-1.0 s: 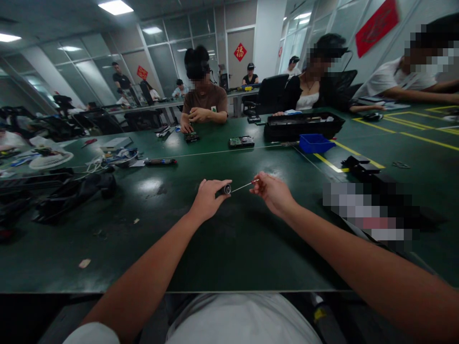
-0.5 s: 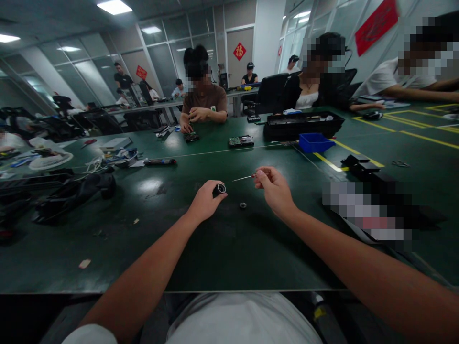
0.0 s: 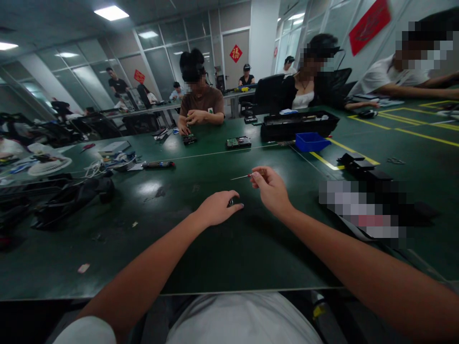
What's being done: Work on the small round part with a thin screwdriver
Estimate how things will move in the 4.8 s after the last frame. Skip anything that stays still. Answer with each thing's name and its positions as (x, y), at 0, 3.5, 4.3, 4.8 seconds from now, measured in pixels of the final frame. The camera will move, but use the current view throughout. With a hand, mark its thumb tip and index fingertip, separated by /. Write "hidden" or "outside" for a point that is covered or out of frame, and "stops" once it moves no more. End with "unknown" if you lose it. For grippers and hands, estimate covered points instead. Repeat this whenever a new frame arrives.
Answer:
black cylindrical part with silver rim: (232, 202) hidden hidden (132, 195)

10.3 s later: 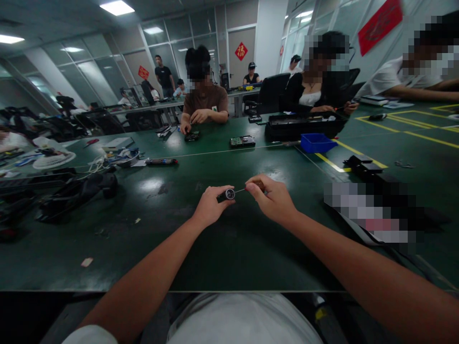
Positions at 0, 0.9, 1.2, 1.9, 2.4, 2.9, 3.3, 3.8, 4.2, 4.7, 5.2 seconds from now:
right hand: (247, 186)/(245, 186) (260, 169)/(257, 178) (258, 171)/(255, 177) (253, 177)/(250, 180) (248, 181)/(249, 184) (253, 180)/(250, 179) (261, 168)/(259, 177) (257, 172)/(253, 178) (251, 181)/(249, 183) (253, 181)/(251, 179) (259, 171)/(257, 178)

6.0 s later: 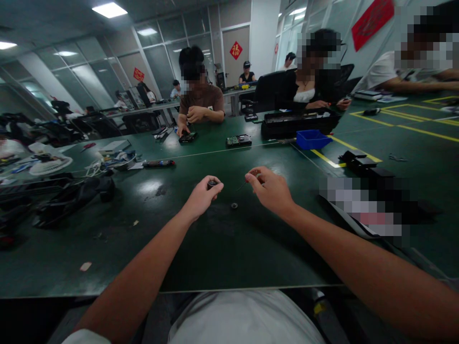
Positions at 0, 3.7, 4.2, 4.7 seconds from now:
black cylindrical part with silver rim: (212, 184) hidden hidden (90, 200)

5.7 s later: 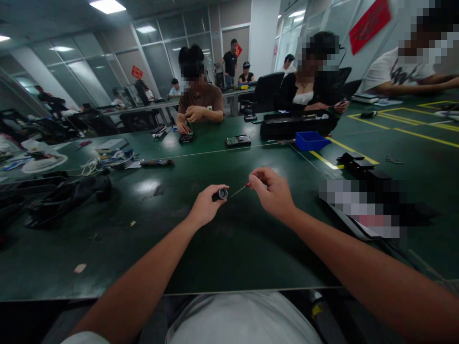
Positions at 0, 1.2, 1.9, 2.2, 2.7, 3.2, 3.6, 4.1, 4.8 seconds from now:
black cylindrical part with silver rim: (220, 194) (223, 194) (223, 193) (223, 193) (222, 192) (221, 192) (221, 192) (220, 193) (206, 181)
small round metal cap: (223, 193) (227, 193) (226, 191) (226, 192) (225, 190) (225, 191) (225, 191) (225, 192) (232, 206)
left hand: (224, 199)/(229, 187) (228, 199)/(231, 187) (228, 197)/(230, 184) (227, 197)/(231, 184) (226, 197)/(229, 183) (226, 197)/(228, 184) (226, 197)/(228, 184) (226, 198)/(228, 185) (214, 183)/(211, 174)
right hand: (250, 177)/(248, 179) (245, 181)/(243, 186) (251, 172)/(248, 175) (255, 166)/(254, 174) (245, 179)/(243, 179) (250, 177)/(246, 177) (245, 181)/(243, 180) (250, 178)/(246, 178) (251, 176)/(249, 178)

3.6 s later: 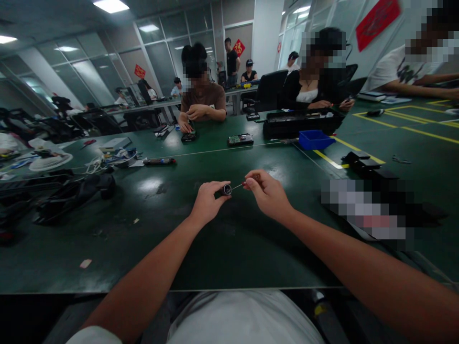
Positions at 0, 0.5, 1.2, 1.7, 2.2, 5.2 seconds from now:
black cylindrical part with silver rim: (223, 191) (222, 192) (209, 180) (228, 202) (227, 202) hidden
small round metal cap: (227, 190) (227, 191) (234, 205) hidden hidden hidden
left hand: (228, 196)/(230, 183) (228, 197)/(231, 184) (216, 182)/(214, 173) (235, 203)/(236, 197) (233, 206)/(232, 203) unknown

